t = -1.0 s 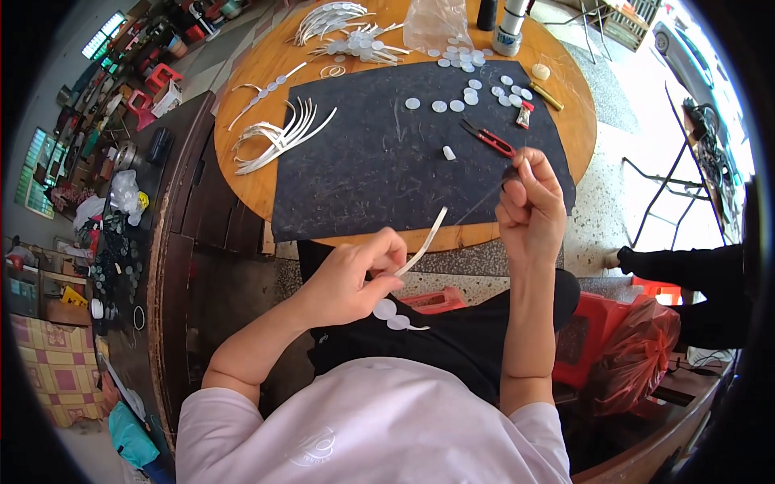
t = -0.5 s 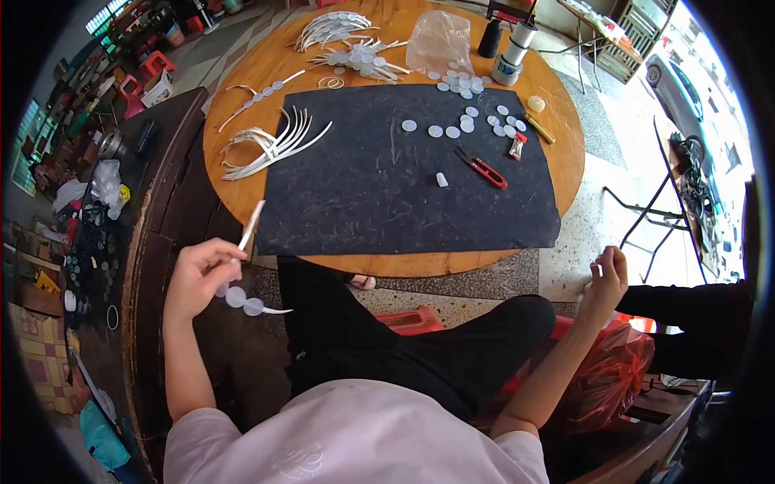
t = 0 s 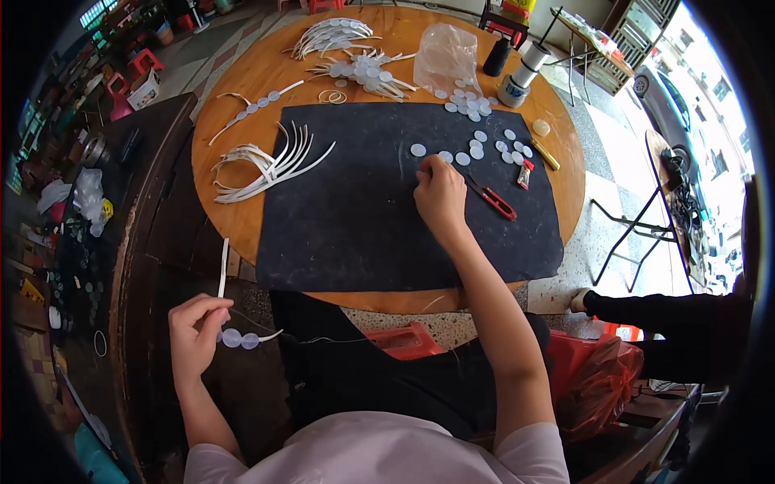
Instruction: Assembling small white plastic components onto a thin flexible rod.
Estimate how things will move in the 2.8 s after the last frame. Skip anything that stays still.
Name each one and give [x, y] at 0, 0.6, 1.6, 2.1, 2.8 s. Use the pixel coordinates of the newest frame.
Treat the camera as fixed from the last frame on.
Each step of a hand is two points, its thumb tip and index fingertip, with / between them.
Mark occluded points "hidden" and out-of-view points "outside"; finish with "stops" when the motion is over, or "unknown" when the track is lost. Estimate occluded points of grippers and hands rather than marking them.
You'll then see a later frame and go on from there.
white flexible strip with attached discs: [223, 327] [246, 319] [276, 318] [361, 313] [419, 339]
small white plastic disc: [418, 150] [418, 150] [409, 145] [402, 276] [446, 326]
thin thread: [333, 340] [336, 335] [348, 365] [384, 392] [422, 392]
left hand: [225, 312]/[232, 306] [248, 304]/[256, 298] [277, 297]/[293, 292] [387, 281]/[388, 281] [430, 306]/[428, 311]
right hand: [424, 171]/[425, 169] [426, 167]/[428, 163] [417, 159]/[416, 148] [419, 274]/[403, 269] [444, 314]/[436, 315]

